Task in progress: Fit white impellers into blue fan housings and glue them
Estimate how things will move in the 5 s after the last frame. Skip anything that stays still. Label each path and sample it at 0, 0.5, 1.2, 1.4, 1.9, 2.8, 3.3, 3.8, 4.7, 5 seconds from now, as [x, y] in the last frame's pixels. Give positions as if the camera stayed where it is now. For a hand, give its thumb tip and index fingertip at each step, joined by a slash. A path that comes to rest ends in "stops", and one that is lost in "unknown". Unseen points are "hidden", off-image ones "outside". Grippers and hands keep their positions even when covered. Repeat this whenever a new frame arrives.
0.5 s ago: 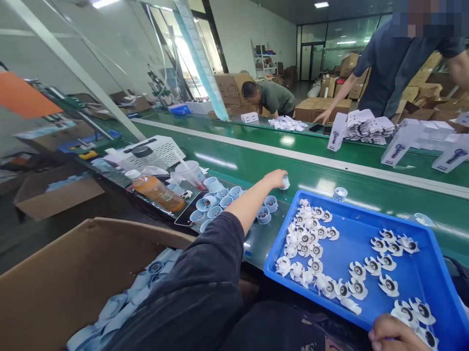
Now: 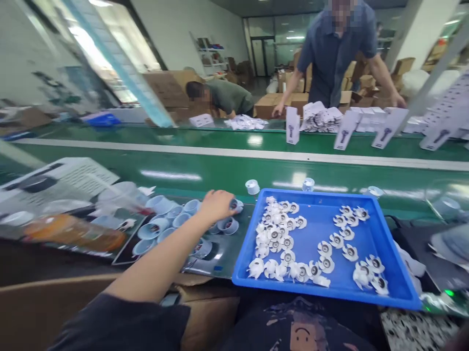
light blue fan housing: [234, 206] [272, 225] [367, 294] [366, 295] [265, 223] [271, 226] [290, 252] [301, 263] [295, 247] [255, 187]
translucent glue bottle with green cap: [453, 244] outside [452, 241] [442, 238] [428, 255] [428, 255] [428, 255] hidden hidden hidden
white impeller: hidden hidden hidden hidden [322, 261] [330, 258] [318, 249] [315, 262] [297, 247] [258, 187]
left hand: [236, 212]/[233, 205] [279, 246]/[293, 215] [391, 323]/[378, 290] [391, 327]/[382, 288] [279, 228]/[269, 213] [286, 236]/[273, 216] [294, 267]/[298, 241] [309, 286]/[311, 249] [303, 261]/[303, 231] [256, 199]/[253, 183]

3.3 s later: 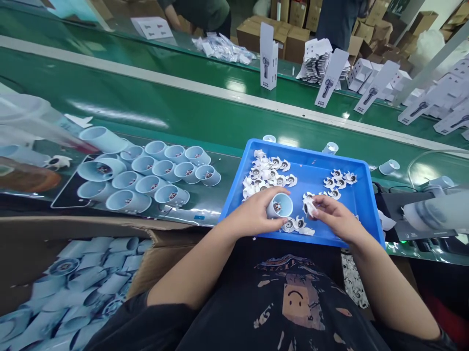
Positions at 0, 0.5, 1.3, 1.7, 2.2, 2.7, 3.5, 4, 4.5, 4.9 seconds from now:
light blue fan housing: [280, 206] [291, 216] [286, 201] [242, 136] [236, 135] stops
light blue fan housing: [208, 175] [208, 175] [208, 175] [208, 175] [208, 175] [229, 142] [344, 246] [345, 246] [277, 189] [282, 193]
translucent glue bottle with green cap: [440, 212] hidden hidden hidden hidden hidden outside [464, 203] stops
white impeller: [309, 205] [310, 214] [291, 200] [246, 136] [222, 127] hidden hidden hidden hidden hidden
left hand: [284, 219]/[289, 196] [297, 234]/[303, 204] [294, 214]/[297, 186] [243, 150]/[239, 130] [207, 158]/[220, 138] [225, 155]/[233, 126] [360, 265]/[355, 241] [362, 267]/[359, 243] [290, 196]/[284, 181] [292, 202]/[288, 186]
right hand: [305, 209]/[304, 205] [313, 216]/[310, 212] [297, 221]/[293, 202] [317, 223]/[310, 216] unknown

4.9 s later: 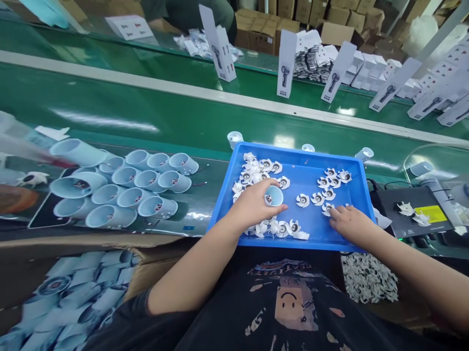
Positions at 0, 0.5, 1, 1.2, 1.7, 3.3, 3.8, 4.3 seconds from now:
light blue fan housing: [273, 197] [277, 202] [272, 199] [273, 199] [271, 207] [205, 124] [214, 134] [214, 134]
light blue fan housing: [183, 163] [183, 163] [183, 163] [183, 163] [183, 163] hidden [183, 156] [303, 215]
translucent glue bottle with green cap: [461, 209] [461, 209] [461, 209] [461, 209] [461, 209] hidden hidden [434, 212]
white impeller: hidden hidden [309, 215] [312, 219] [310, 216] [208, 129] [204, 132] hidden
left hand: [284, 206]/[279, 188] [286, 211]/[282, 193] [285, 208]/[281, 189] [286, 209]/[282, 189] [278, 219]/[281, 189] [211, 135]/[199, 120] [190, 162]/[186, 148] [294, 231]/[313, 204]
right hand: [337, 222]/[335, 225] [338, 211]/[342, 205] [307, 210]/[307, 203] [309, 220]/[311, 216] [309, 214]/[304, 208] [331, 242]/[322, 237] unknown

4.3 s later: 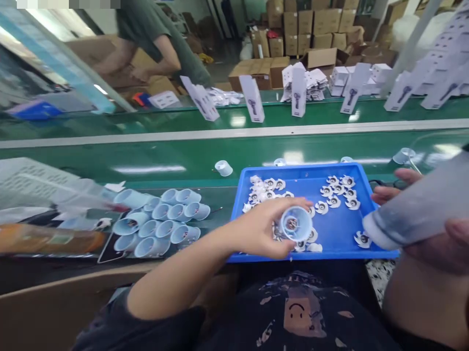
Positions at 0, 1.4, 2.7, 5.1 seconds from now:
light blue fan housing: [295, 224] [239, 199] [287, 240] [217, 175]
light blue fan housing: [188, 197] [188, 197] [188, 197] [315, 212]
translucent glue bottle with green cap: [421, 205] [395, 218] [395, 218] outside
left hand: [292, 240]/[308, 213] [261, 194]/[254, 183] [298, 259]/[301, 224] [291, 220]/[310, 191]
right hand: [449, 205]/[393, 177] [313, 230]/[309, 222] [307, 240]/[306, 231] [454, 202]/outside

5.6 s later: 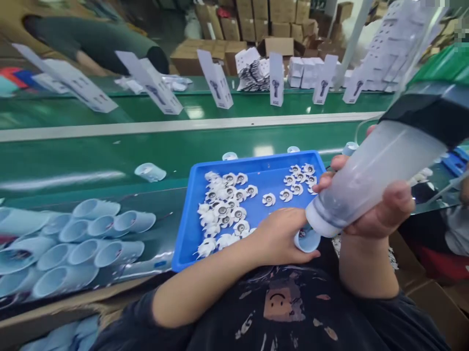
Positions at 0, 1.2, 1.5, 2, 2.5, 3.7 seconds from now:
light blue fan housing: [308, 238] [196, 202] [195, 206] [220, 213] [236, 224] [236, 217]
translucent glue bottle with green cap: [385, 166] [359, 187] [359, 187] [359, 187] [359, 187] hidden
white impeller: [278, 235] [278, 235] [281, 233] [268, 217] [250, 222] [247, 218]
left hand: [317, 253]/[316, 230] [233, 202]/[221, 187] [235, 203]/[225, 187] [248, 221]/[241, 196] [256, 229]/[259, 209] [256, 227]/[257, 202]

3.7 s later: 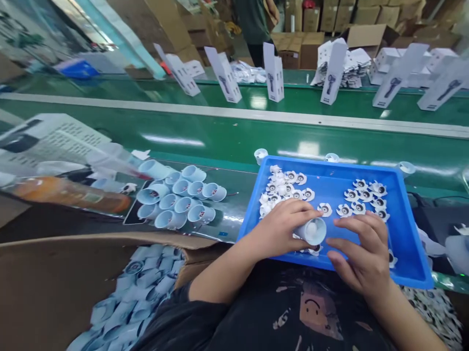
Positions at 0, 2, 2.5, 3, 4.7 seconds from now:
light blue fan housing: [311, 230] [211, 145] [239, 163] stops
light blue fan housing: [214, 192] [214, 192] [216, 192] hidden [289, 209]
white impeller: [315, 231] [222, 145] [223, 146] hidden hidden
left hand: [318, 241]/[326, 216] [224, 151]/[220, 147] [219, 196]/[219, 184] unknown

